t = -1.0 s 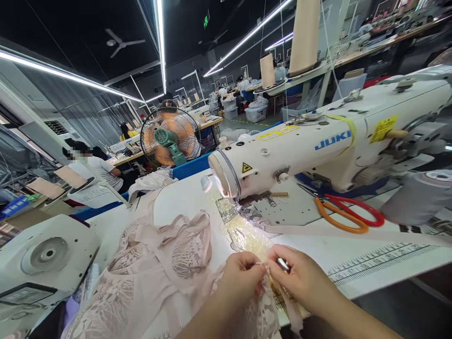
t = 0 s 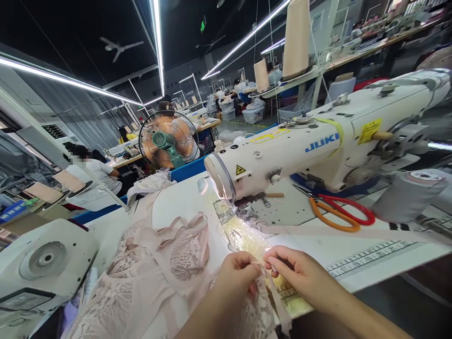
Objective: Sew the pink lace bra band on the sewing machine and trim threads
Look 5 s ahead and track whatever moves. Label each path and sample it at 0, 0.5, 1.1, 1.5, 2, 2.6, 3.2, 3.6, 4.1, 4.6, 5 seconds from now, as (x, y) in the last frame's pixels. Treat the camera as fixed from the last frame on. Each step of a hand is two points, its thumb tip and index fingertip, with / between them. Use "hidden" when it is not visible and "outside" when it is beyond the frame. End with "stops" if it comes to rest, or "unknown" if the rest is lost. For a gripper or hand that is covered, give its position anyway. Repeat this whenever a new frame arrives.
pink lace bra: (256, 314) (258, 315) (233, 307) (231, 311) (227, 307) (231, 306) (225, 304) stops
small metal thread-cutting blade: (294, 282) (305, 293) (289, 297) (283, 288) (274, 280) (285, 290) (271, 281) (273, 284) (291, 271) (280, 275) (272, 279)
left hand: (262, 266)/(259, 274) (256, 269)/(253, 262) (270, 297)/(266, 294) (272, 299)/(266, 294) (263, 310)/(266, 305) (268, 302)/(255, 297) (272, 298)/(261, 297) (273, 297)/(262, 299) (272, 294)/(259, 296) (267, 292)/(256, 294) (273, 295)/(262, 296)
right hand: (266, 258)/(269, 272) (275, 279)/(280, 288) (278, 301)/(265, 301) (275, 299)/(264, 303) (277, 299)/(270, 301) (270, 293)/(267, 301) (269, 288)/(276, 306) (268, 292)/(274, 310) (286, 280)/(294, 295) (279, 272)/(286, 291) (268, 289)/(272, 307)

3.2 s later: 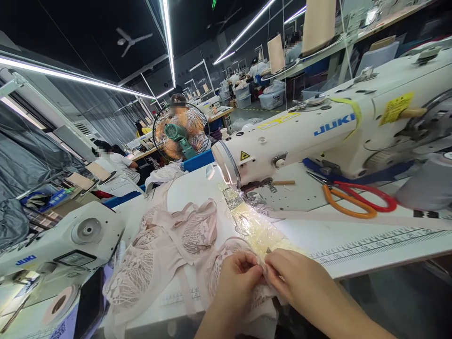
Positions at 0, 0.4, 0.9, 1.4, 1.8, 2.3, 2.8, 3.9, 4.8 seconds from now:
pink lace bra: (230, 271) (231, 269) (230, 268) (229, 270) (229, 269) (229, 268) (229, 268) (246, 284) (240, 284)
small metal thread-cutting blade: (269, 251) (270, 254) (286, 243) (276, 247) (268, 250) (272, 248) hidden (304, 211) (311, 197)
left hand: (271, 268)/(262, 268) (272, 267)/(263, 269) (271, 264)/(260, 267) (266, 263)/(258, 265) (272, 265)/(263, 267) (269, 265)/(262, 267) (268, 264)/(260, 264) (262, 258)/(252, 260) (263, 260)/(254, 262)
right hand: (271, 261)/(276, 277) (269, 265)/(274, 280) (287, 256)/(293, 268) (280, 248)/(286, 264) (269, 263)/(272, 277) (270, 258)/(271, 269) (270, 262)/(272, 274) (302, 209)/(286, 195) (270, 260)/(272, 273)

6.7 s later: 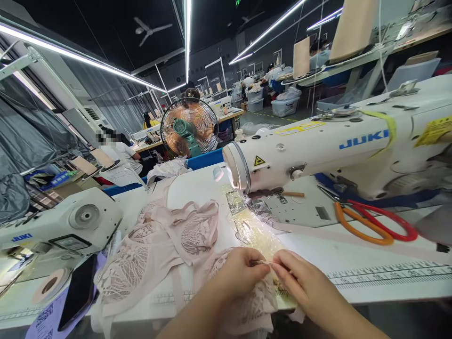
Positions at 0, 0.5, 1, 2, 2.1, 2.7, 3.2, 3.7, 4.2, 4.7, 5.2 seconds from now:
small metal thread-cutting blade: (323, 213) (323, 213) (323, 213) (267, 270) (264, 267) (270, 264) (265, 263) (263, 266) (270, 260) (273, 255) (276, 249)
left hand: (268, 268)/(263, 275) (263, 264)/(260, 270) (263, 261)/(258, 264) (264, 261)/(259, 258) (263, 259)/(258, 259) (258, 258)/(254, 262) (256, 259)/(254, 262) (257, 257)/(253, 262) (260, 253)/(254, 260) (262, 261)/(255, 267) (258, 260)/(252, 263)
right hand: (273, 261)/(278, 277) (269, 262)/(274, 272) (280, 249)/(283, 260) (270, 272)/(277, 290) (264, 271)/(270, 288) (269, 270)/(266, 270) (265, 269)/(273, 282) (264, 271)/(275, 289) (273, 257)/(263, 254) (267, 256)/(271, 266) (274, 253)/(264, 246)

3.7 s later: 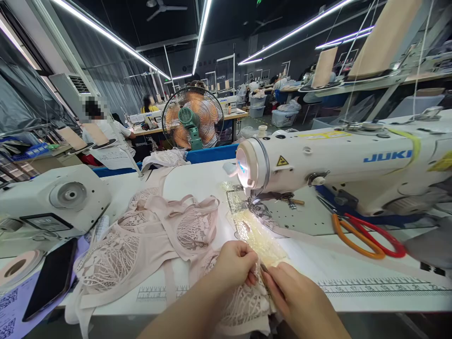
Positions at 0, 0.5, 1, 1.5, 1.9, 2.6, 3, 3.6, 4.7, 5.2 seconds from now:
small metal thread-cutting blade: (264, 268) (274, 263) (278, 258) (284, 253) (273, 263) (266, 263) (264, 260) (264, 249) (279, 258) (297, 257)
left hand: (259, 259)/(254, 263) (263, 256)/(256, 261) (265, 263)/(257, 269) (260, 262)/(253, 264) (261, 262)/(254, 266) (260, 261)/(257, 266) (259, 261)/(254, 263) (260, 257)/(251, 258) (264, 263)/(260, 262) (269, 263)/(262, 259)
right hand: (267, 274)/(273, 292) (277, 260)/(264, 256) (270, 258)/(273, 269) (281, 257)/(268, 249) (273, 270)/(275, 283) (269, 268)/(279, 287) (267, 264)/(277, 282) (266, 251)/(271, 268) (281, 258)/(287, 276) (286, 256)/(275, 251)

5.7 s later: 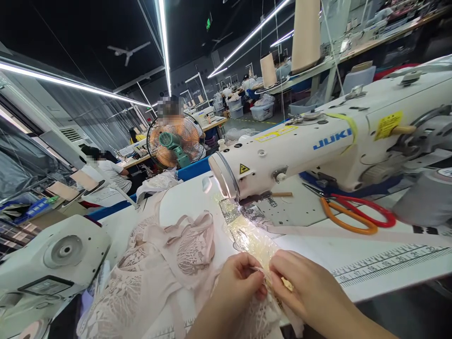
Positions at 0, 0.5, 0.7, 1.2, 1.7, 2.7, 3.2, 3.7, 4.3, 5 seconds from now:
small metal thread-cutting blade: hidden hidden hidden hidden hidden hidden hidden hidden (291, 263) (279, 279)
left hand: (269, 275)/(261, 271) (268, 277)/(263, 275) (269, 277)/(264, 274) (263, 280)/(264, 280) (263, 278)/(262, 276) (262, 277)/(259, 277) stops
right hand: (272, 268)/(281, 284) (269, 275)/(272, 284) (270, 273)/(277, 287) (273, 279)/(283, 294) (275, 279)/(277, 282) (266, 268)/(271, 282) (270, 272)/(274, 286) (266, 269)/(273, 284) (295, 225)/(295, 234) (275, 281)/(273, 300)

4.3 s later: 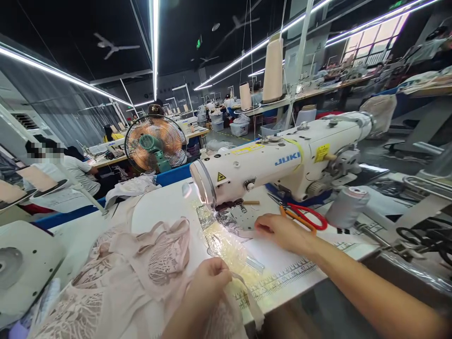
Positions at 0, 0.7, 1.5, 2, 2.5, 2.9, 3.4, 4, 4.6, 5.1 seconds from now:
pink lace bra: (222, 318) (222, 327) (218, 329) (217, 325) (218, 324) (218, 324) (219, 323) (219, 323) (218, 324) (219, 327)
small metal thread-cutting blade: (256, 265) (245, 279) (233, 275) (228, 273) (232, 266) (232, 271) (229, 262) (228, 272) (247, 268) (262, 282)
right hand: (260, 230)/(259, 238) (242, 281)/(240, 300) (238, 279)/(238, 290) (230, 276)/(230, 286) (235, 268)/(240, 283) (238, 271)/(236, 281) (234, 261)/(234, 273) (232, 269)/(238, 288) (250, 268)/(262, 287) unknown

